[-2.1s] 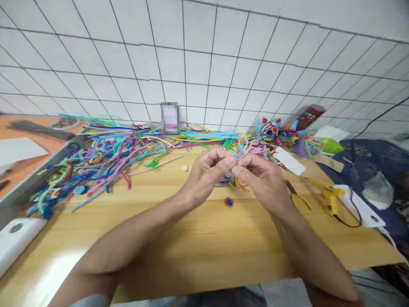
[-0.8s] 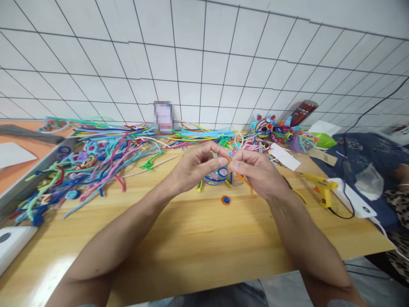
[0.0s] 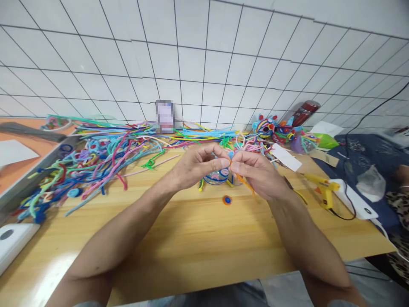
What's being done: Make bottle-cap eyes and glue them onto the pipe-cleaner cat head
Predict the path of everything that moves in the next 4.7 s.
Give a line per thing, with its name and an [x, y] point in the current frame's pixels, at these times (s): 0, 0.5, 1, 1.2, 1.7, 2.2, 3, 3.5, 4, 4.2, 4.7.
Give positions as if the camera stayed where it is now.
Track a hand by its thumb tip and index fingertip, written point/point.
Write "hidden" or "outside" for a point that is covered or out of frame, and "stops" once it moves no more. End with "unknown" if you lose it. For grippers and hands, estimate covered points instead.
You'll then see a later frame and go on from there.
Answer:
orange pipe cleaner: [242, 178] [241, 176] [231, 171] [239, 181] [224, 203] [215, 211] [207, 208] [224, 212] [223, 212] [224, 211] [210, 211]
left hand: [236, 163]/[224, 164] [237, 154]/[227, 163] [227, 171]/[221, 174] [227, 179]/[216, 185] [217, 197]/[215, 207] [217, 214]/[215, 218] [209, 212]/[205, 217] [207, 205]/[204, 213] [207, 211]/[203, 218] [210, 205]/[204, 213] [207, 213]/[204, 213]
right hand: [230, 164]/[234, 172] [231, 159]/[232, 168] [227, 171]/[228, 175] [224, 180]/[224, 185] [223, 203]/[222, 209] [220, 207]/[221, 214] [213, 207]/[209, 211] [212, 208]/[210, 212] [211, 210]/[209, 215] [212, 208]/[210, 213] [209, 210]/[207, 215]

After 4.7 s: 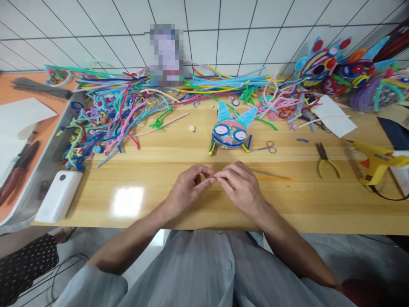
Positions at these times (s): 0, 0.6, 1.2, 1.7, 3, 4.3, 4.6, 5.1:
orange pipe cleaner: [219, 177] [235, 173] [230, 173] [231, 176] [236, 167] [235, 108] [233, 109] [239, 108]
left hand: [215, 178]/[212, 177] [210, 153]/[209, 165] [218, 167]/[213, 173] [210, 155]/[212, 163] [221, 162]/[218, 164] [241, 111]/[228, 116] [235, 100]/[227, 111] [244, 107]/[237, 115]
right hand: [218, 175]/[215, 180] [225, 169]/[223, 175] [221, 170]/[219, 175] [223, 169]/[220, 174] [226, 164]/[225, 168] [238, 113]/[238, 120] [237, 110]/[235, 119] [244, 112]/[243, 120]

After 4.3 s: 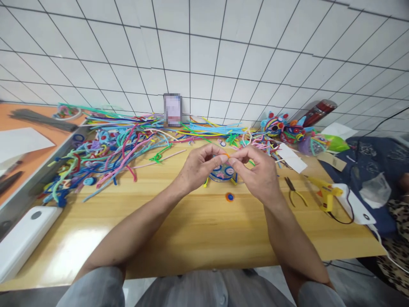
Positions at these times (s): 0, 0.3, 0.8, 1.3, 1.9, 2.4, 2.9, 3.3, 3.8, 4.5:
left hand: [234, 160]/[224, 160] [230, 154]/[223, 157] [236, 159]/[230, 160] [233, 157]/[227, 159] [228, 160]/[232, 162] [230, 153]/[223, 157] [231, 159]/[228, 160] [230, 155]/[224, 160] stops

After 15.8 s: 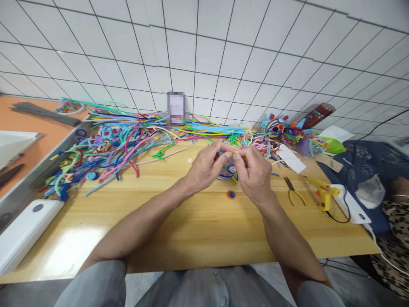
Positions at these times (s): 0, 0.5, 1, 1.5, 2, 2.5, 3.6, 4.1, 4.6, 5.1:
left hand: [232, 154]/[231, 157] [236, 150]/[229, 157] [237, 153]/[230, 158] [243, 160]/[233, 158] [238, 154]/[231, 155] [238, 155]/[233, 157] [235, 152]/[229, 156] [235, 153]/[230, 157] [237, 156]/[229, 157] [233, 151]/[226, 156]

